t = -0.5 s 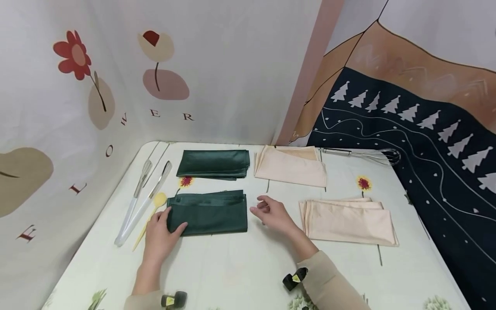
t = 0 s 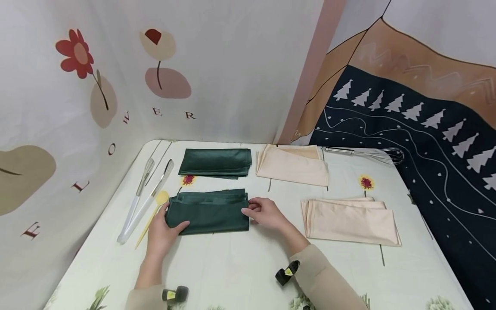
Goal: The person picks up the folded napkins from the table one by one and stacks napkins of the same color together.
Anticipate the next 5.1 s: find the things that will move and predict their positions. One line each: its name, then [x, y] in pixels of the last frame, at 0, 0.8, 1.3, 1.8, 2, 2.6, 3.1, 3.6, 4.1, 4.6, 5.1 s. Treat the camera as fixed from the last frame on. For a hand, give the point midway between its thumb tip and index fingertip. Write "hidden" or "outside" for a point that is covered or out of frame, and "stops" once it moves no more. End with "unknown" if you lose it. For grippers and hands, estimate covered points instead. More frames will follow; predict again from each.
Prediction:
folded dark green napkin: [208, 212] [206, 212] [208, 212] [209, 209] [209, 210] [209, 208] [214, 194] [216, 184] [217, 176] [216, 165] [215, 160]
left hand: [169, 213] [167, 210] [174, 209] [168, 210] [169, 212] [166, 207] [170, 194] [175, 182] [175, 175] [176, 163] [176, 156]
right hand: [238, 207] [233, 215] [232, 217] [238, 216] [239, 215] [236, 213] [240, 199] [241, 186] [242, 178] [241, 169] [238, 163]

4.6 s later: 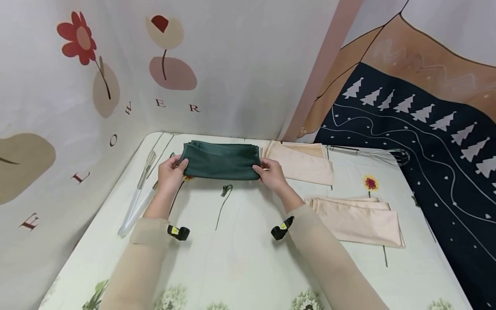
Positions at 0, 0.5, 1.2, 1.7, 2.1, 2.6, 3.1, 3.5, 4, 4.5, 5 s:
folded dark green napkin: [221, 161] [219, 155] [219, 151] [218, 154] stops
left hand: [179, 158] [179, 151] [181, 143] [180, 146] [180, 152] [179, 153] [177, 157] [180, 157] [184, 160] [201, 173] [213, 183]
right hand: [246, 166] [243, 159] [241, 153] [240, 156] [242, 159] [244, 158] [246, 161] [252, 160] [267, 161] [278, 171] [289, 180]

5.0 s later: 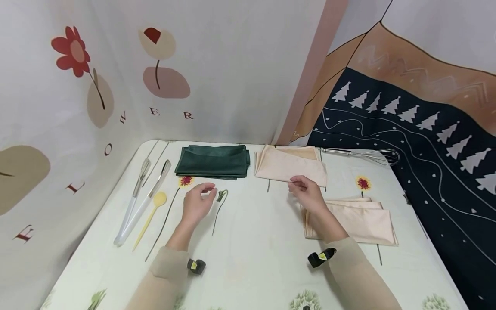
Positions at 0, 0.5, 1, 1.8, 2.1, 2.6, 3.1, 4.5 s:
left hand: [208, 188] [228, 194] [250, 199] [281, 209] [292, 211] [300, 213] [299, 218] [304, 224]
right hand: [283, 183] [297, 190] [319, 196] [367, 204] [374, 209] [386, 213] [379, 211] [378, 225]

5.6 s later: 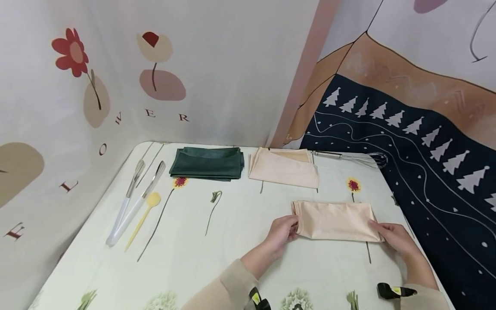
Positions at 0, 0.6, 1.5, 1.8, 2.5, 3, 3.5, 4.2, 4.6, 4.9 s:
folded peach napkin: [336, 220] [336, 220] [335, 219] [332, 216] [317, 202] [305, 196] [298, 189] [287, 172] [284, 166] [283, 165]
left hand: [294, 219] [298, 215] [298, 216] [295, 212] [278, 194] [267, 188] [260, 181] [250, 167] [247, 161] [248, 157]
right hand: [365, 229] [362, 224] [357, 218] [354, 215] [339, 201] [328, 197] [322, 190] [310, 171] [306, 166] [305, 164]

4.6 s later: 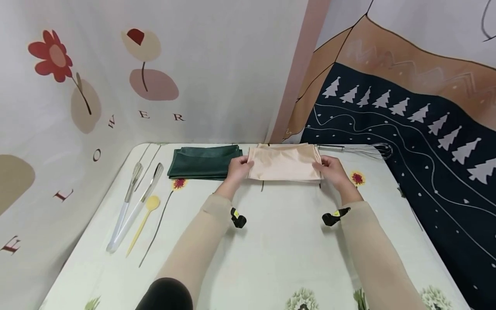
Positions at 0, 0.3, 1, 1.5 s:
right hand: [307, 161] [306, 160] [309, 166] [312, 171]

